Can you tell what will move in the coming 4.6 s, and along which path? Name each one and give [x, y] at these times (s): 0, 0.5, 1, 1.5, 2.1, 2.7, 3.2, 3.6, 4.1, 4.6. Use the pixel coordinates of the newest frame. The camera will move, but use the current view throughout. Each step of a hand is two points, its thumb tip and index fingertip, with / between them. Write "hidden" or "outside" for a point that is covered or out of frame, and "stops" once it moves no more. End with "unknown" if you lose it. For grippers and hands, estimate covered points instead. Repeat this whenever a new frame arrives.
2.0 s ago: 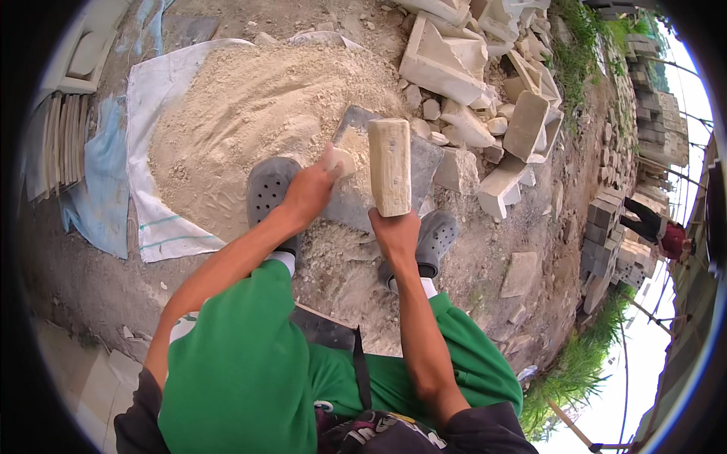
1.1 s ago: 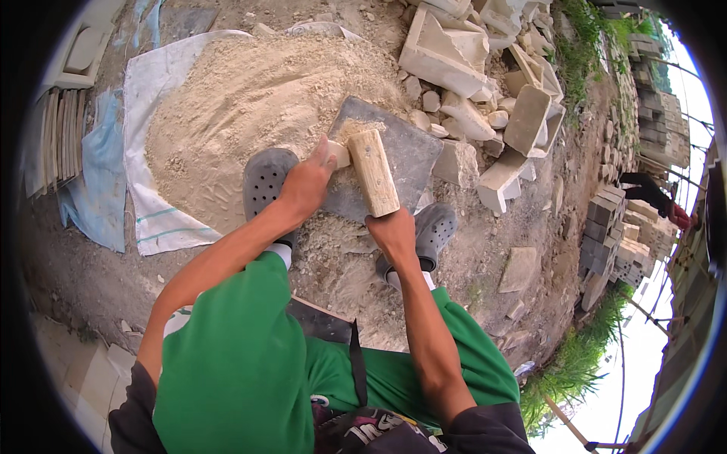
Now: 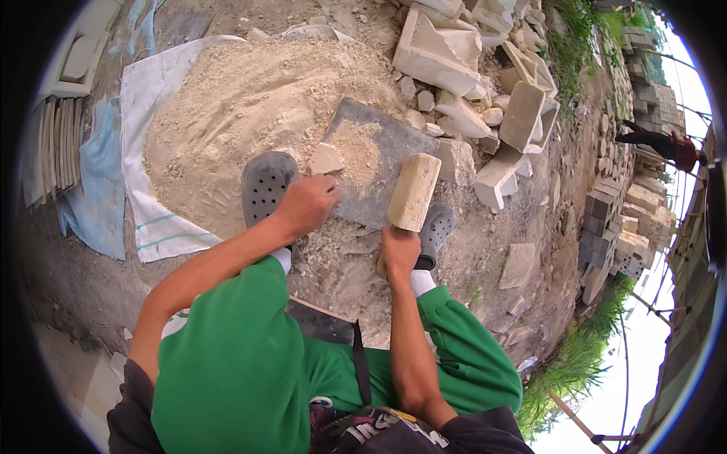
wooden mallet: [413, 194] [386, 170] [386, 178] [387, 168] [374, 177] [391, 173] [374, 162] [383, 164] [397, 171] [365, 158]
left hand: [327, 197]/[335, 189] [339, 210]/[343, 203] [343, 143]/[344, 138] [347, 145]/[345, 144] [323, 169]/[333, 141] [327, 174]/[332, 145] stops
right hand: [385, 228]/[394, 229] [364, 209]/[369, 211] [364, 213]/[372, 210] [365, 209]/[372, 208] [356, 213]/[364, 207] [357, 206]/[365, 197] [356, 203]/[366, 197] [359, 205]/[367, 198] [358, 203]/[369, 194] [355, 208]/[365, 201]

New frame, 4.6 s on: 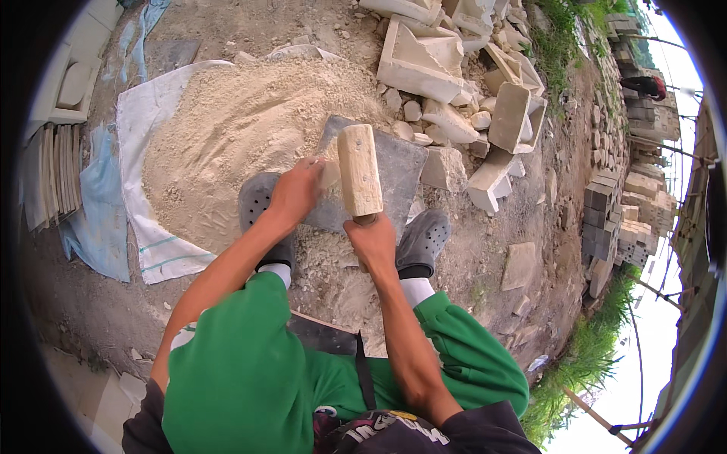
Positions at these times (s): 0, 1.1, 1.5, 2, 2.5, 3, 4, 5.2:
wooden mallet: [360, 173] [417, 169] [374, 173] [361, 177] [383, 162] [389, 159] [383, 160] [372, 167]
left hand: [322, 188]/[323, 162] [323, 189]/[322, 162] [326, 196]/[318, 167] [322, 195]/[315, 174] stops
right hand: [352, 222]/[362, 215] [371, 212]/[381, 199] [354, 223]/[370, 209] [346, 223]/[359, 207] [360, 215]/[373, 203] [364, 209]/[379, 193] [360, 206]/[374, 191] [360, 212]/[371, 202]

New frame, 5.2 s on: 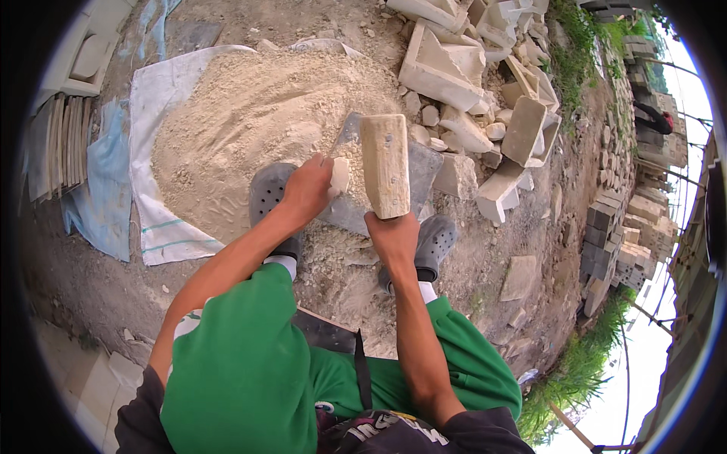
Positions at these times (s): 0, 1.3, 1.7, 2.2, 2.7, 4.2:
wooden mallet: [385, 167] [399, 180] [406, 171] [393, 167] [387, 165] [414, 182]
left hand: [335, 189]/[329, 170] [352, 153]/[349, 152] [347, 167]/[348, 150] [338, 188]/[339, 155] [335, 191]/[334, 163] [353, 161]/[350, 140]
right hand: [370, 210]/[381, 201] [380, 225]/[389, 221] [381, 220]/[392, 214] [376, 212]/[388, 205] [368, 210]/[379, 198] [396, 223]/[407, 223]

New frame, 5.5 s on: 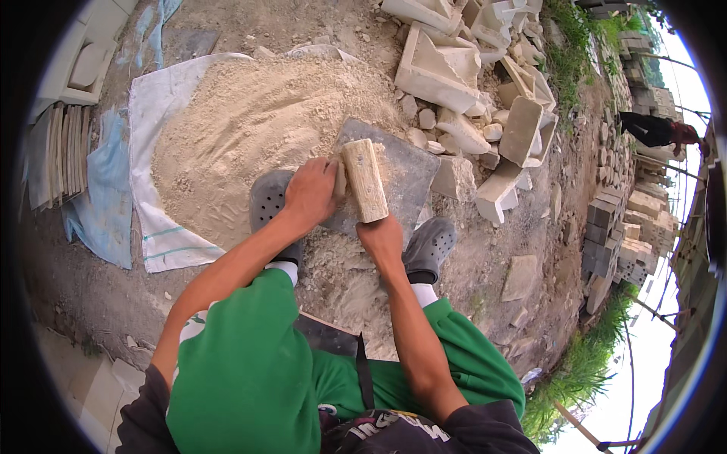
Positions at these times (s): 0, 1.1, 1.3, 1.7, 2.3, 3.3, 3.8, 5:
wooden mallet: [365, 182] [394, 185] [399, 184] [400, 181] [373, 175] [403, 167] [413, 162] [373, 187]
left hand: [339, 197]/[336, 161] [328, 192]/[337, 158] [337, 183]/[342, 151] stops
right hand: [364, 218]/[373, 211] [374, 230]/[384, 227] [379, 231]/[390, 229] [363, 213]/[376, 204] [361, 216]/[373, 206] [374, 209]/[383, 202] [376, 208]/[387, 196] [358, 228]/[375, 219]

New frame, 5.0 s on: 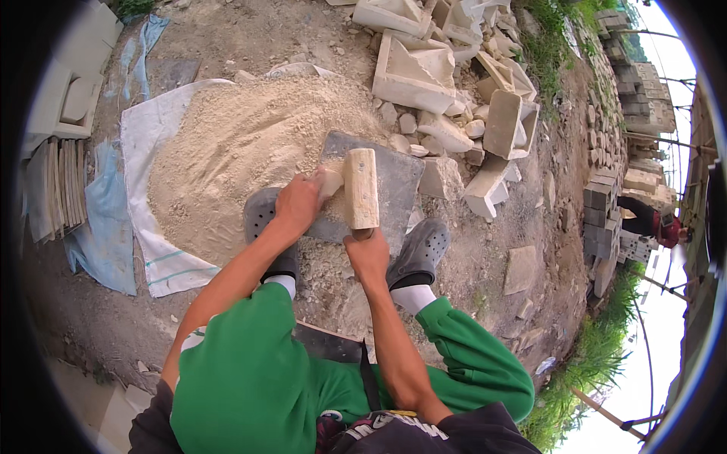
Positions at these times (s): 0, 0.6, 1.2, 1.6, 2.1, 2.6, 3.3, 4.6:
wooden mallet: [361, 191] [368, 206] [366, 207] [383, 182] [372, 193] [358, 177] [359, 176] [398, 179]
small beige stone chunk: [329, 182] [327, 176] [325, 171] [334, 176] [338, 178] [315, 178] [319, 163] [337, 176]
left hand: [326, 193]/[319, 165] [326, 195]/[323, 160] [322, 175]/[316, 163] [326, 186]/[325, 163] [336, 188]/[323, 170] [316, 158]/[306, 129] [310, 185]/[312, 157] [334, 187]/[329, 166]
right hand: [351, 232]/[367, 221] [352, 242]/[363, 235] [344, 242]/[347, 246] [360, 228]/[367, 226] [350, 227]/[358, 228] [335, 213]/[342, 214] [325, 214]/[338, 213] [363, 209]/[368, 207]

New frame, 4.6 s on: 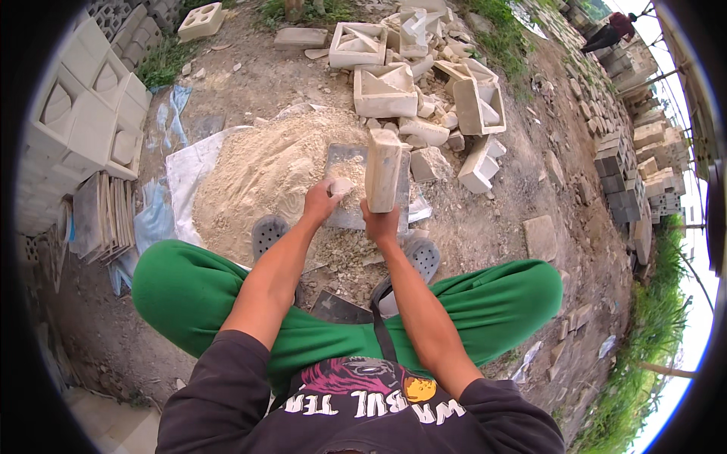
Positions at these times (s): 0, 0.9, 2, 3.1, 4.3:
wooden mallet: [383, 171] [366, 151] [360, 163] [375, 162] [374, 145]
right hand: [361, 201]/[367, 202] [355, 189]/[362, 192] [350, 202]/[356, 204] [360, 199]/[363, 203] [358, 185]/[367, 185]

